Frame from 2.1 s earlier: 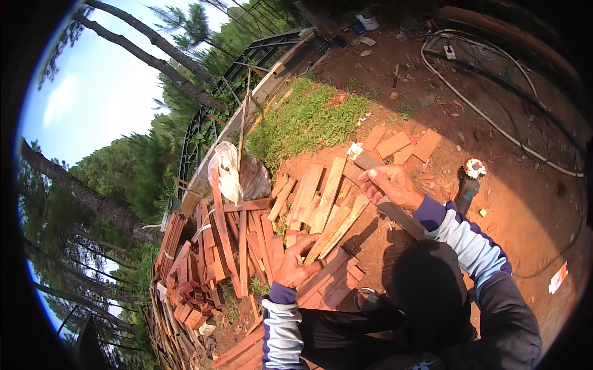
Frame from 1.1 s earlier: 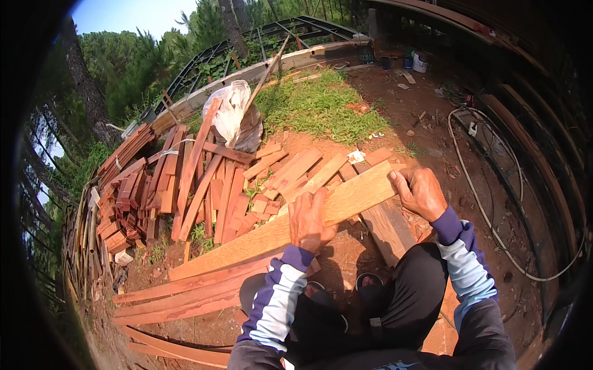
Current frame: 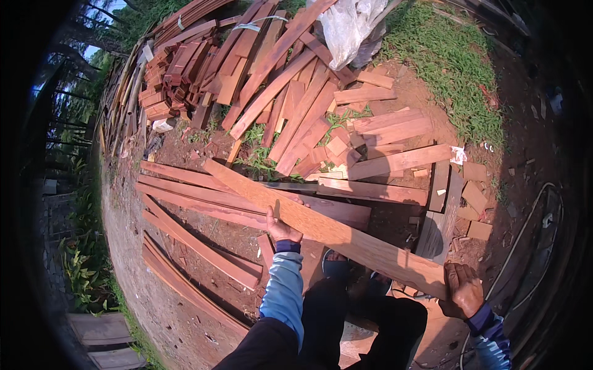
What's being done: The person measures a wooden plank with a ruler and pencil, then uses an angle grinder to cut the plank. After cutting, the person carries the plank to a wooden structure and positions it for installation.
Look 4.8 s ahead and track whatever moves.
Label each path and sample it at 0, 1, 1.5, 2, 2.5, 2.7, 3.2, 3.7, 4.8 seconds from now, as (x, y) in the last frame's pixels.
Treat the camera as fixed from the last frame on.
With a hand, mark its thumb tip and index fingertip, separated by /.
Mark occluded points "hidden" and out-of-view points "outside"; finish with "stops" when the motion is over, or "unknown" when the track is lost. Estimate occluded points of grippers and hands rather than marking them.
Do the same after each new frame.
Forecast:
long light-brown wooden plank: (310, 223) outside outside hidden hidden hidden hidden hidden hidden
left hand: (262, 210)/(283, 199) (303, 155)/(328, 186) (565, 199)/(540, 230) unknown
right hand: (447, 286)/(448, 264) outside unknown

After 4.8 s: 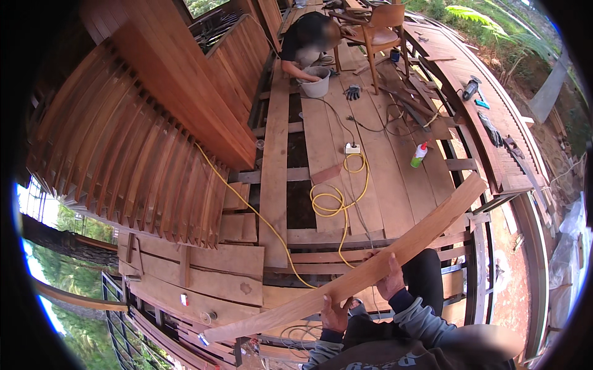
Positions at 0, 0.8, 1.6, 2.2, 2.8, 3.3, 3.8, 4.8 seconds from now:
long light-brown wooden plank: (357, 279) (363, 86) (292, 45) (263, 53) (249, 48) (244, 46) (247, 43) (248, 32)
left hand: (325, 294)/(327, 283) (356, 149)/(321, 122) (286, 107)/(275, 109) (264, 77)/(248, 84) (245, 52)/(233, 58) (234, 52)/(225, 56) (234, 48)/(226, 50) (239, 40)/(232, 40)
right hand: (396, 252)/(379, 252) (388, 48)/(369, 59) (285, 30)/(283, 39) (263, 55)/(263, 58) (251, 48)/(252, 52) (249, 47)/(250, 50) (251, 43)/(252, 45) (251, 30)/(251, 32)

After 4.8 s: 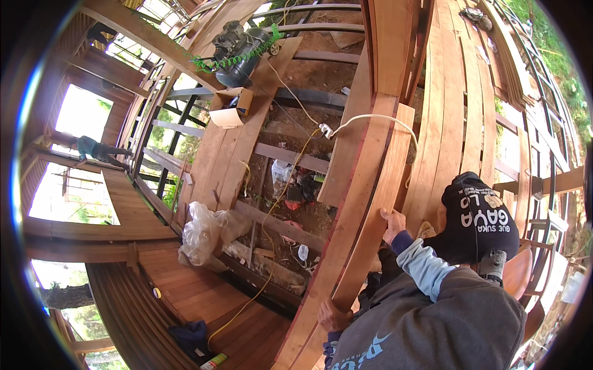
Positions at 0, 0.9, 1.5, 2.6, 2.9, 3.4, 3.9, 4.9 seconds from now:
long light-brown wooden plank: (372, 227) (365, 227) (355, 254) (347, 247) (339, 242) (350, 222) (347, 224) (350, 220)
left hand: (346, 306)/(331, 298) (348, 308)/(334, 302) (345, 299)/(329, 292) (340, 281)/(321, 272) (339, 298)/(311, 292) (339, 293)/(312, 283) (340, 291)/(312, 277) (338, 291)/(311, 278)
right hand: (380, 208)/(378, 206) (372, 217)/(371, 213) (377, 197)/(374, 197) (380, 187)/(371, 177) (356, 201)/(359, 198) (359, 202)/(365, 213) (344, 199)/(344, 188) (346, 196)/(344, 180)

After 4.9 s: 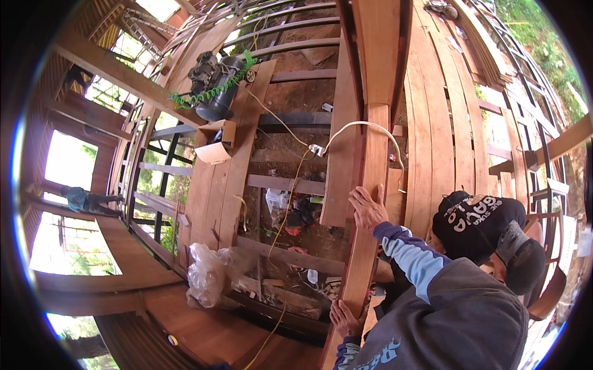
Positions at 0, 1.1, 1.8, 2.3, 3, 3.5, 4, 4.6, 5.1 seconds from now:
long light-brown wooden plank: (365, 236) (352, 253) (349, 284) (347, 305) (344, 319) (345, 285) (344, 272) stops
left hand: (367, 307)/(338, 301) (357, 301)/(327, 294) (345, 346)/(318, 344) (350, 362)/(323, 361) outside outside (334, 369)/(308, 368) unknown
right hand: (356, 214)/(351, 198) (378, 271)/(381, 259) (382, 312)/(381, 309) (394, 315)/(394, 311) (398, 316)/(396, 314) (409, 318)/(409, 317) (402, 324)/(401, 321) (387, 321)/(387, 320) (391, 320)/(390, 318)

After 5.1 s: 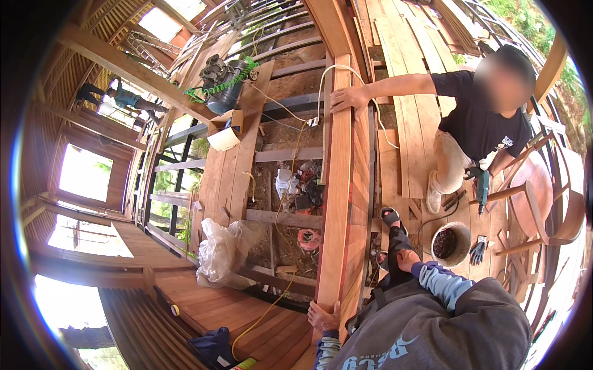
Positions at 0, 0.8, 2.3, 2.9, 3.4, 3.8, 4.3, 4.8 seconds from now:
long light-brown wooden plank: (337, 194) (341, 196) (346, 186) (349, 181) (349, 180) (350, 179) (354, 175) (351, 172)
right hand: (398, 255)/(397, 256) (404, 253)/(403, 254) (319, 204)/(318, 193) (321, 204)/(326, 202) stops

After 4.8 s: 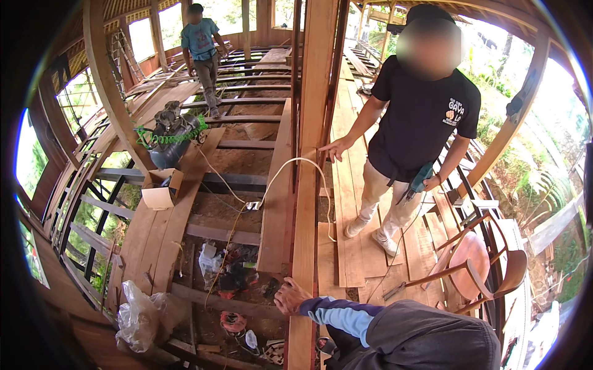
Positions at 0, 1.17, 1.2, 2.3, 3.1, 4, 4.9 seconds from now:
long light-brown wooden plank: (304, 268) (304, 273) (303, 273) (305, 234) (309, 219) stops
left hand: outside outside outside (315, 296)/(281, 291) (316, 289)/(287, 284) (319, 293)/(285, 292) (317, 288)/(289, 285)
right hand: (276, 301)/(281, 300) (277, 302)/(281, 299) (277, 302)/(281, 299) (282, 230)/(281, 220) (285, 227)/(291, 225) (286, 225)/(291, 225) unknown

